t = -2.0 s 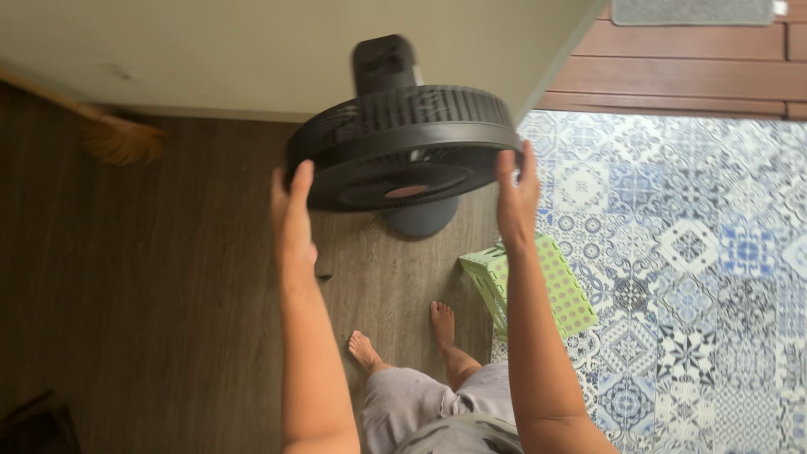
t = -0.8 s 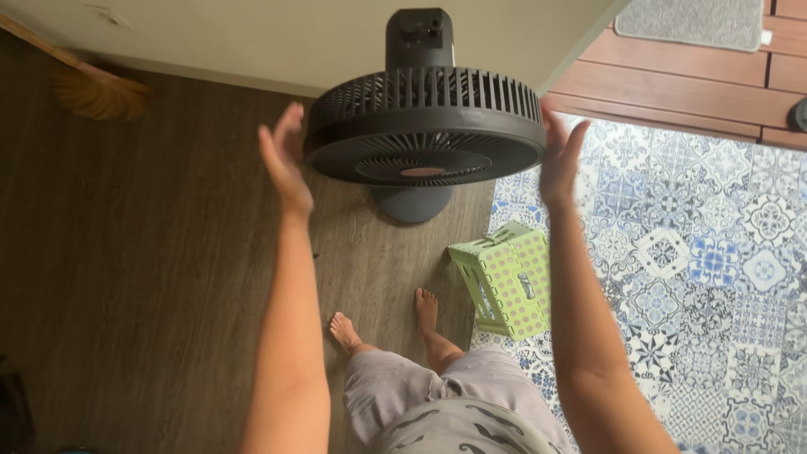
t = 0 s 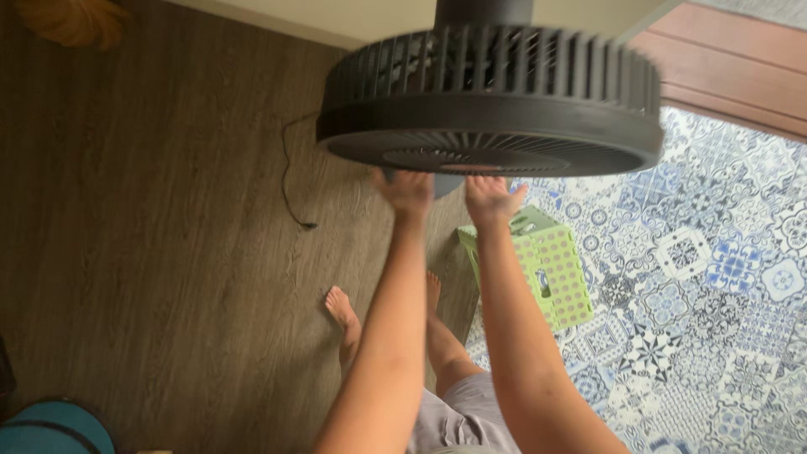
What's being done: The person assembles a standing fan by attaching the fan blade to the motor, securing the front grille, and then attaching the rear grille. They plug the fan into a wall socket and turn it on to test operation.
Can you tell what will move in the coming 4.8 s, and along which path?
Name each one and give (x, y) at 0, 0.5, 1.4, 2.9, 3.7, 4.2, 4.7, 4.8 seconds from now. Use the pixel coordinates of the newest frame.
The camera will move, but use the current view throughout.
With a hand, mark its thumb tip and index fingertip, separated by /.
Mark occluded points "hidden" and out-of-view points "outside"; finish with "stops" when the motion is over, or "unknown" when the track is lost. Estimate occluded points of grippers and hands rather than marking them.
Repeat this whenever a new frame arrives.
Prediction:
black power plug with cord: (309, 226) (309, 226) (309, 226) (309, 226) (309, 226) (306, 184) (124, 67) (146, 70)
left hand: (373, 156)/(401, 141) (377, 158)/(409, 132) (308, 153)/(319, 103) (396, 301)/(400, 217) (357, 244)/(356, 243) (308, 223)/(304, 220) (219, 128)/(235, 117) (216, 122)/(232, 116)
right hand: (527, 188)/(491, 160) (511, 148)/(497, 129) (639, 155)/(617, 116) (406, 216)/(420, 146) (362, 259)/(367, 269) (329, 193)/(336, 192) (220, 74)/(215, 81) (228, 76)/(222, 82)

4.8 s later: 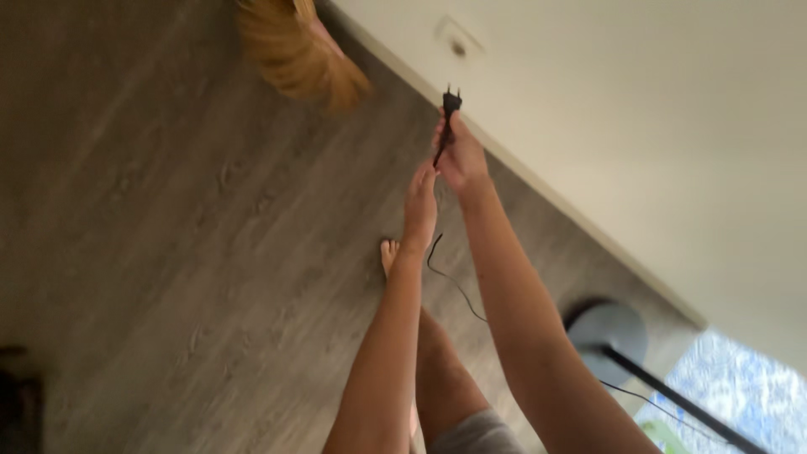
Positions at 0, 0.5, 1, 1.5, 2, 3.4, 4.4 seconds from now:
black power plug with cord: (451, 102) (445, 85) (450, 90) (456, 90) (479, 109) hidden hidden
left hand: (428, 168)/(433, 158) (432, 139)/(434, 133) (433, 134)/(434, 131) (435, 151)/(432, 151) (443, 186)/(439, 181) outside outside/(797, 435)
right hand: (458, 113)/(443, 111) (448, 105)/(439, 108) (453, 115)/(443, 114) (458, 113)/(448, 115) (478, 130)/(471, 129) outside outside

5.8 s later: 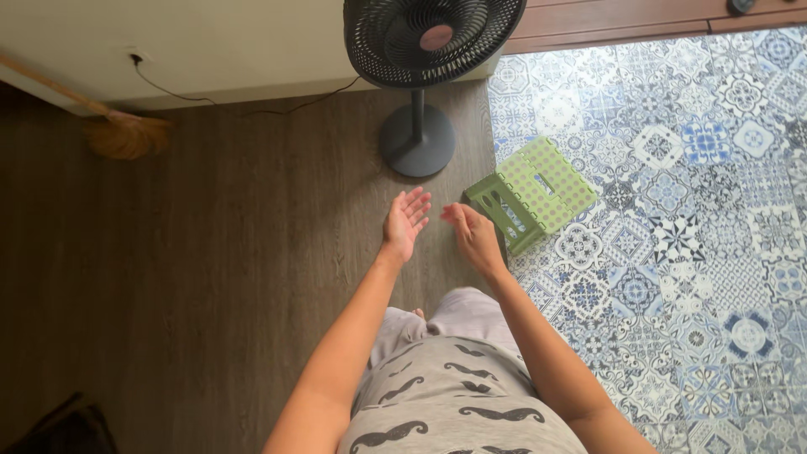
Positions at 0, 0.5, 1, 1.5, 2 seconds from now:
left hand: (402, 194)/(421, 189) (435, 181)/(447, 171) (435, 174)/(445, 163) (435, 172)/(445, 159) (469, 176)/(467, 160)
right hand: (455, 206)/(447, 210) (494, 192)/(506, 159) (492, 189)/(503, 153) (491, 190)/(500, 153) (487, 184)/(494, 152)

